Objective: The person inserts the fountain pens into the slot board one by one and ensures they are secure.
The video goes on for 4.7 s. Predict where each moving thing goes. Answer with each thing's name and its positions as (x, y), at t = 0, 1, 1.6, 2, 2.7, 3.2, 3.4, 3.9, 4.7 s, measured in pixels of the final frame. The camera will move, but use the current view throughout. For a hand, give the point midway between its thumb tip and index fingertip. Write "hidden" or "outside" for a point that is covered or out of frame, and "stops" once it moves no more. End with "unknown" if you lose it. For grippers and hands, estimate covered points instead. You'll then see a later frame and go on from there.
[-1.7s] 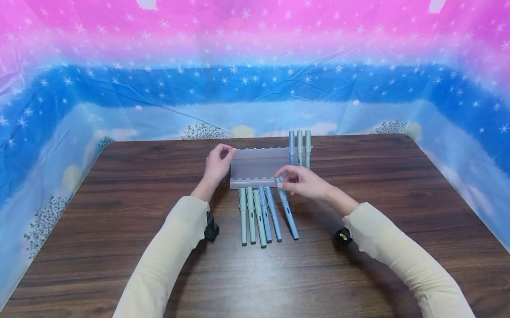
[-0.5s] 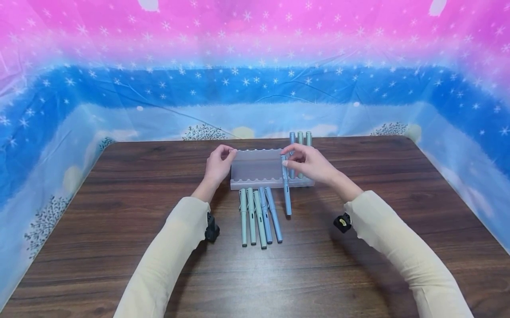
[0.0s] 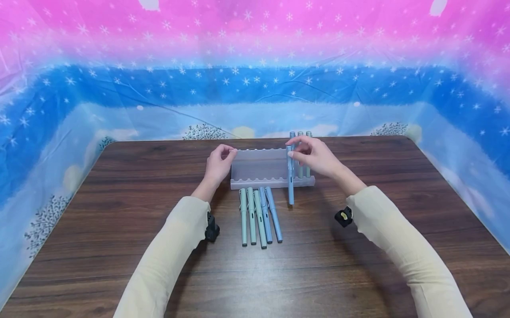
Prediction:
blue fountain pen: (291, 174) (290, 153) (286, 158) (287, 157) (285, 156) stops
right hand: (281, 150) (287, 132) (280, 142) (281, 140) (279, 141) (278, 141) (278, 141) (279, 140) (276, 174)

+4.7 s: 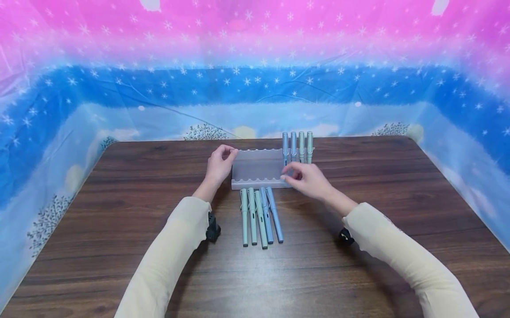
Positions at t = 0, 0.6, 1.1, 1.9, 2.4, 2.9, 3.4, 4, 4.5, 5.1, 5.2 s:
blue fountain pen: (275, 215) (275, 215) (281, 218) (288, 220) (286, 208) (285, 188) (284, 175) (283, 159) (283, 155) (280, 159) (280, 159)
right hand: (277, 174) (263, 192) (264, 194) (267, 193) (271, 180) (275, 161) (278, 150) (280, 137) (281, 135) (275, 143) (274, 143)

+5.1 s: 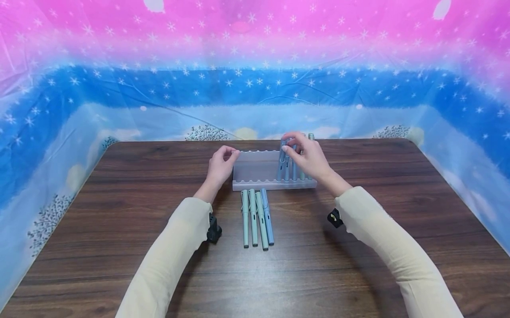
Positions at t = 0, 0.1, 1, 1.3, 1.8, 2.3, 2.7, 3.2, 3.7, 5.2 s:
blue fountain pen: (268, 216) (268, 216) (268, 216) (268, 216) (268, 216) (268, 216) (268, 216) (268, 216) (271, 221) (278, 204)
right hand: (276, 144) (276, 144) (272, 144) (272, 143) (273, 143) (273, 141) (278, 151) (263, 188) (256, 195) (262, 179)

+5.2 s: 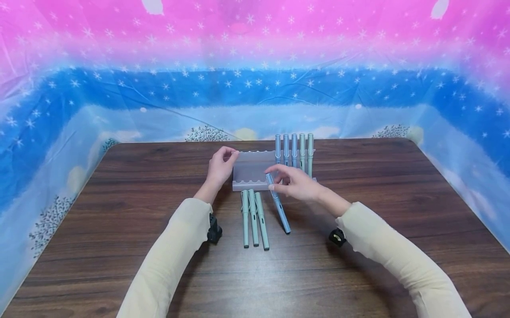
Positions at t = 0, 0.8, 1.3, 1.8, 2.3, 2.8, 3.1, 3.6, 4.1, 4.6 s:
blue fountain pen: (278, 204) (278, 174) (279, 164) (279, 154) (273, 161) stops
right hand: (262, 179) (268, 151) (272, 142) (276, 135) (268, 146) (267, 145) stops

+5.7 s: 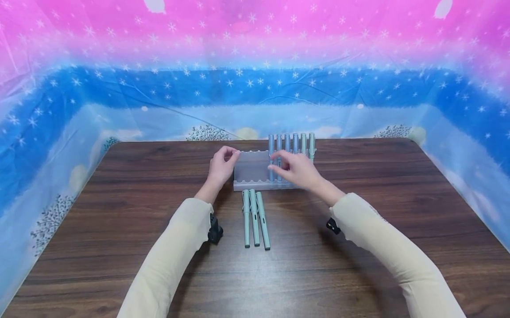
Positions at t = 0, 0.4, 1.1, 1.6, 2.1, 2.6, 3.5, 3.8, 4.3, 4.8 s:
mint green fountain pen: (263, 220) (263, 220) (268, 223) (270, 228) (282, 226) (279, 216) (275, 183) (273, 168) (274, 155) (271, 160)
right hand: (264, 163) (260, 189) (254, 198) (257, 203) (261, 199) (265, 187) (271, 157) (273, 146) (276, 136) (271, 141)

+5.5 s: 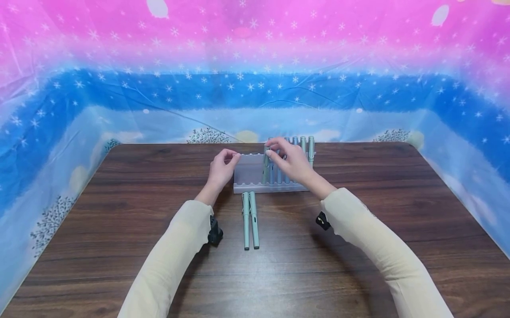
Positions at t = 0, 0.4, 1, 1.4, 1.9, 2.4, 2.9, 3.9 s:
right hand: (262, 149) (257, 148) (256, 148) (257, 147) (256, 146) (259, 146) (252, 186) (247, 200)

